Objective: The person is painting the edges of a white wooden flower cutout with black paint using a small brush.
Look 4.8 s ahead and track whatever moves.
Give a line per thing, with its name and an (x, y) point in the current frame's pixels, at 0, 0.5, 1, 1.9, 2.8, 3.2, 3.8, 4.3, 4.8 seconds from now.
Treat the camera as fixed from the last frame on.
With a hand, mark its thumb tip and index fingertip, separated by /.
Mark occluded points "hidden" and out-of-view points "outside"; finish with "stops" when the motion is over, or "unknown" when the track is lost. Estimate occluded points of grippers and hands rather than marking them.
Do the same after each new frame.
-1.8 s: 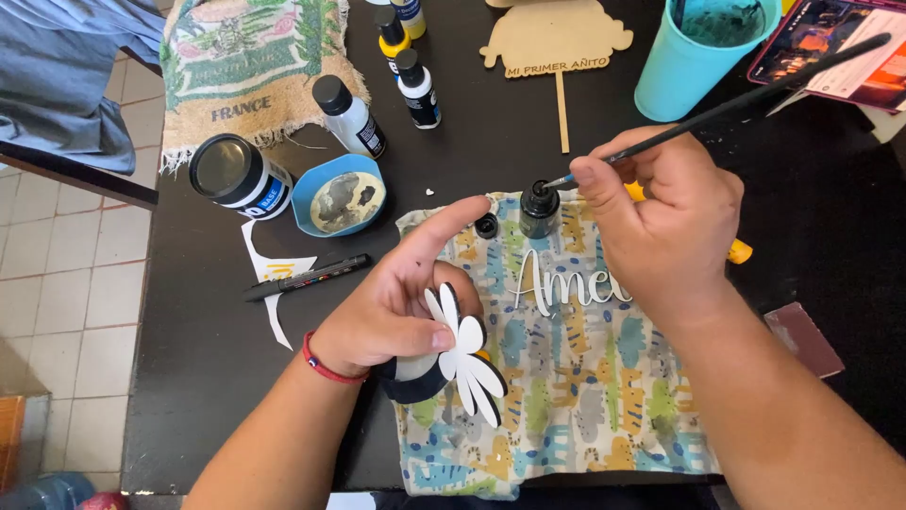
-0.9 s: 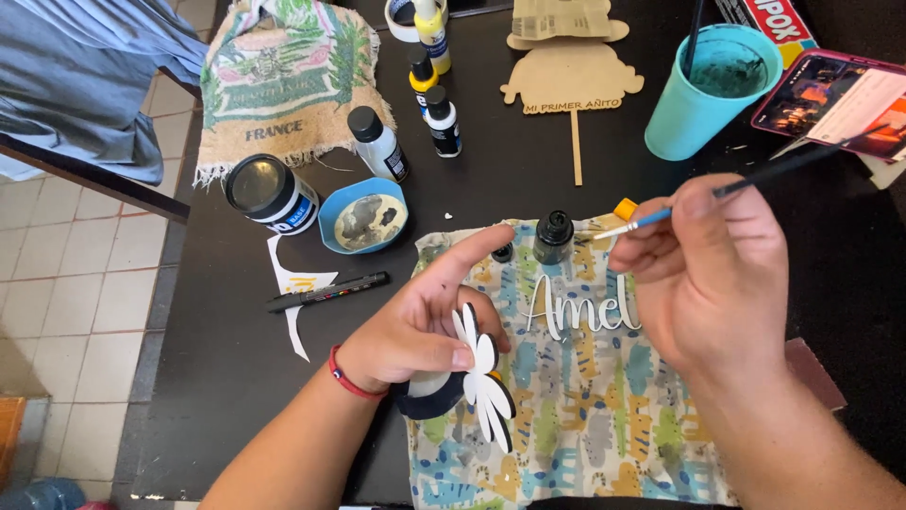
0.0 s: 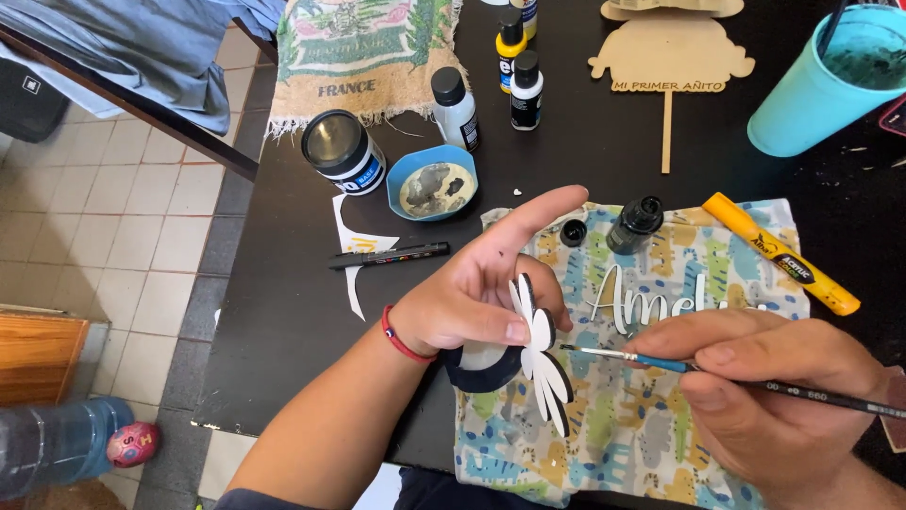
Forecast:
small black and blue paintbrush: (764, 384) (749, 381) (746, 379) (750, 380) (751, 391) (753, 390) (767, 394) (746, 402) (746, 405)
right hand: (692, 379)/(709, 355) (674, 376)/(686, 350) (666, 372)/(684, 352) (676, 367)/(695, 349) (679, 384)/(700, 363) (682, 371)/(715, 363) (705, 379)/(726, 363) (706, 416)/(697, 372) (669, 396)/(692, 373)

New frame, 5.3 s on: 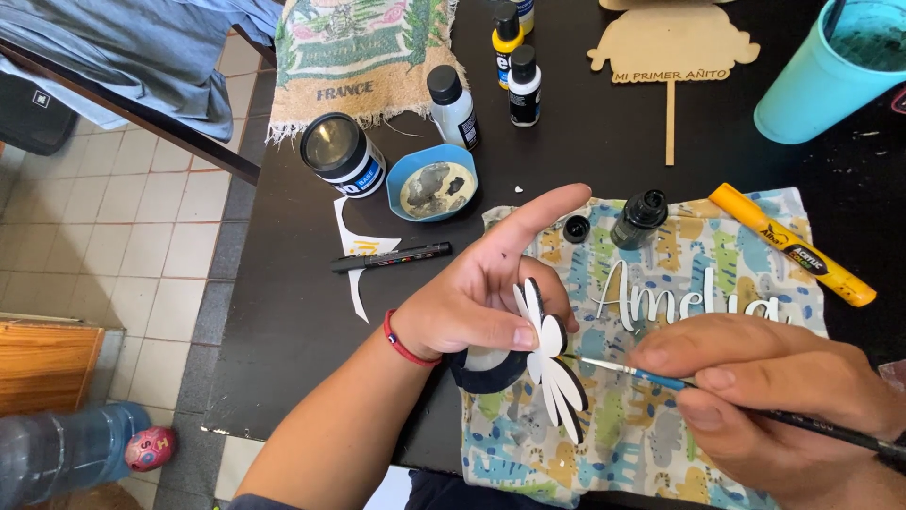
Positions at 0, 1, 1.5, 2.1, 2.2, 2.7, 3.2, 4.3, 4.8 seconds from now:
small black and blue paintbrush: (757, 409) (740, 423) (742, 429) (790, 392) (794, 368) (766, 364) (759, 367) (746, 379) (744, 383)
right hand: (691, 409)/(707, 373) (675, 408)/(691, 382) (674, 420)/(694, 392) (747, 388)/(742, 367) (754, 369)/(748, 353) (704, 370)/(709, 347) (697, 373)/(704, 353) (681, 376)/(694, 363) (677, 379)/(690, 366)

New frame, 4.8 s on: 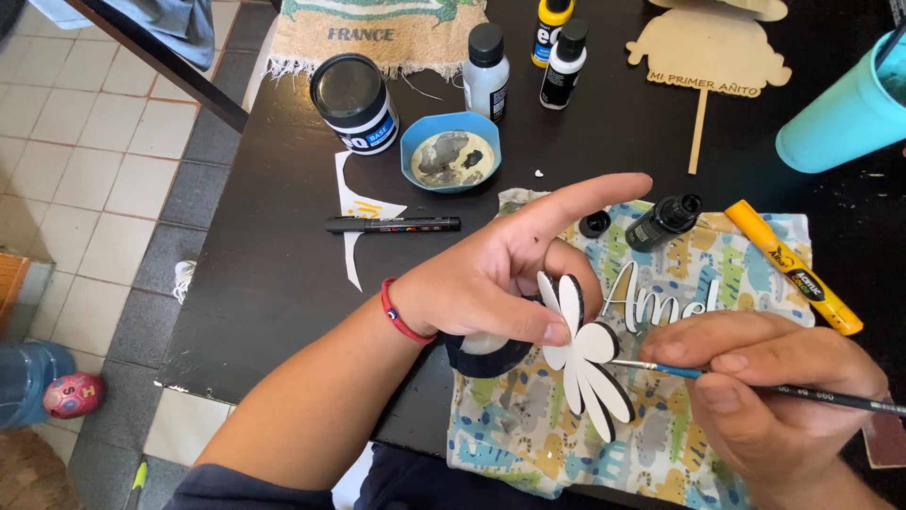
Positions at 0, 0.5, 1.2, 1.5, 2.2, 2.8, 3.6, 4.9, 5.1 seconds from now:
small black and blue paintbrush: (776, 388) (780, 390) (787, 400) (866, 384) (857, 315) (835, 347) (768, 314) (752, 320) (751, 321)
left hand: (571, 334)/(632, 181) (574, 338)/(633, 182) (572, 336)/(632, 181) (570, 336)/(631, 186) (584, 355)/(643, 254) (580, 351)/(635, 267) (585, 367)/(634, 306) (582, 368)/(634, 314) (584, 368)/(636, 314)
right hand: (703, 377)/(721, 366) (716, 382)/(736, 367) (721, 387)/(740, 373) (850, 388)/(798, 363) (829, 338)/(794, 320) (795, 381)/(759, 345) (712, 333)/(700, 332) (694, 339)/(685, 335) (684, 339)/(681, 335)

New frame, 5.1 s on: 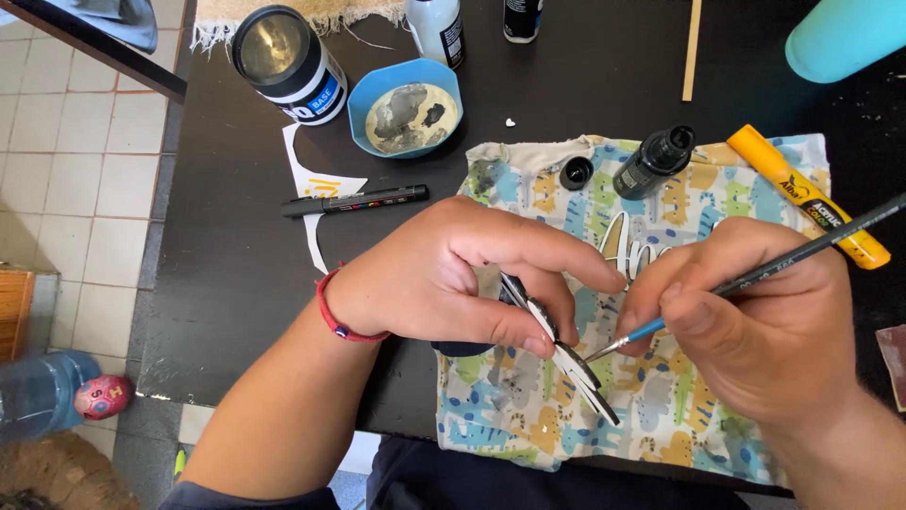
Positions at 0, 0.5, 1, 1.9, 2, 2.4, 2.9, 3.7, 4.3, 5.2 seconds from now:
white wooden flower cutout: (559, 350) (559, 351) (559, 350) (557, 348) (556, 349) (556, 349) (559, 353) (547, 336) (568, 307) (570, 306)
small black and blue paintbrush: (753, 276) (756, 282) (756, 283) (761, 283) (759, 285) (758, 289) (765, 289) outside outside outside
left hand: (553, 353)/(610, 283) (553, 353)/(606, 284) (555, 355)/(610, 286) (553, 354)/(611, 285) (553, 353)/(612, 287) (554, 352)/(610, 288) (555, 355)/(614, 289) (528, 314)/(550, 253) (563, 284)/(585, 224) (565, 279)/(584, 233)
right hand: (672, 306)/(670, 299) (679, 311)/(676, 303) (676, 313)/(673, 301) (683, 314)/(678, 309) (678, 313)/(674, 309) (683, 315)/(677, 314) (691, 320)/(680, 316) outside (772, 116)/(767, 125) outside/(895, 111)

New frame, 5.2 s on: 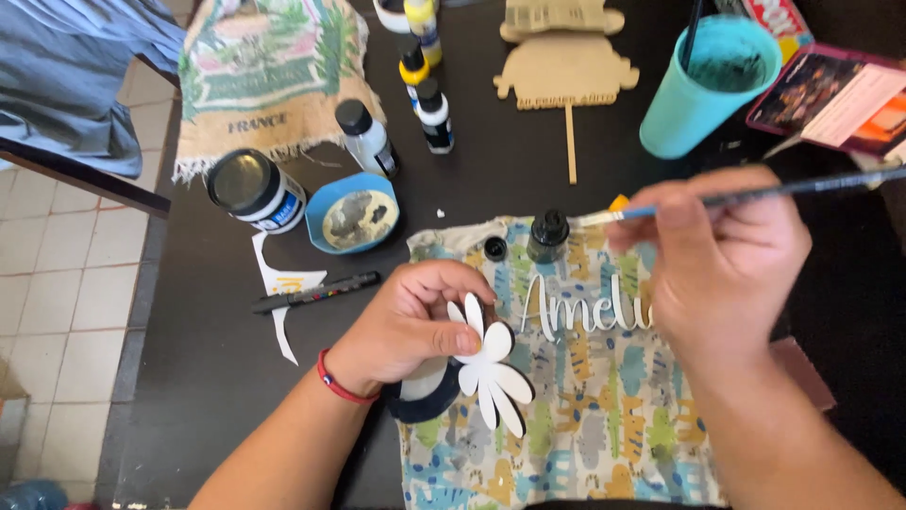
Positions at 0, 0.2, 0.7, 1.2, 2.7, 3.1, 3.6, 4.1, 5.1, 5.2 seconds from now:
small black and blue paintbrush: (736, 197) (764, 224) (661, 331) (642, 332) (639, 332) (642, 334) (640, 339) (637, 338) (660, 338) (660, 348)
left hand: (476, 342)/(491, 302) (470, 335)/(485, 295) (457, 348)/(466, 307) (454, 344)/(463, 304) (454, 342)/(462, 301) (458, 343)/(466, 302) (457, 341)/(466, 302) (457, 351)/(467, 307) stops
right hand: (669, 182)/(663, 199) (703, 241)/(691, 229) (613, 355)/(614, 329) (588, 352)/(591, 327) (572, 352)/(578, 337) (579, 350)/(580, 333) (575, 355)/(581, 342) (576, 355)/(576, 336) (609, 353)/(616, 330) (603, 361)/(610, 343)

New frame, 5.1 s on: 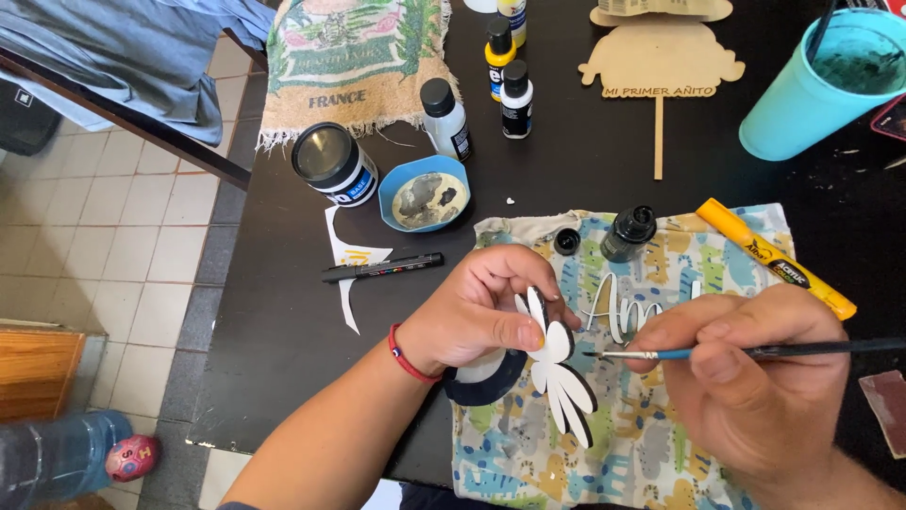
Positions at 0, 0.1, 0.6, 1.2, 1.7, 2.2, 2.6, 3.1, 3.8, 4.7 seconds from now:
small black and blue paintbrush: (772, 350) (771, 360) (770, 353) (764, 351) (766, 346) (766, 357) (782, 350) (778, 350) (766, 382) (785, 386)
right hand: (706, 359)/(716, 336) (698, 367)/(709, 349) (694, 359)/(692, 343) (679, 355)/(690, 337) (682, 354)/(695, 334) (682, 360)/(700, 348) (711, 356)/(719, 336) (702, 358)/(718, 336) (674, 382)/(693, 362) (692, 390)/(723, 361)

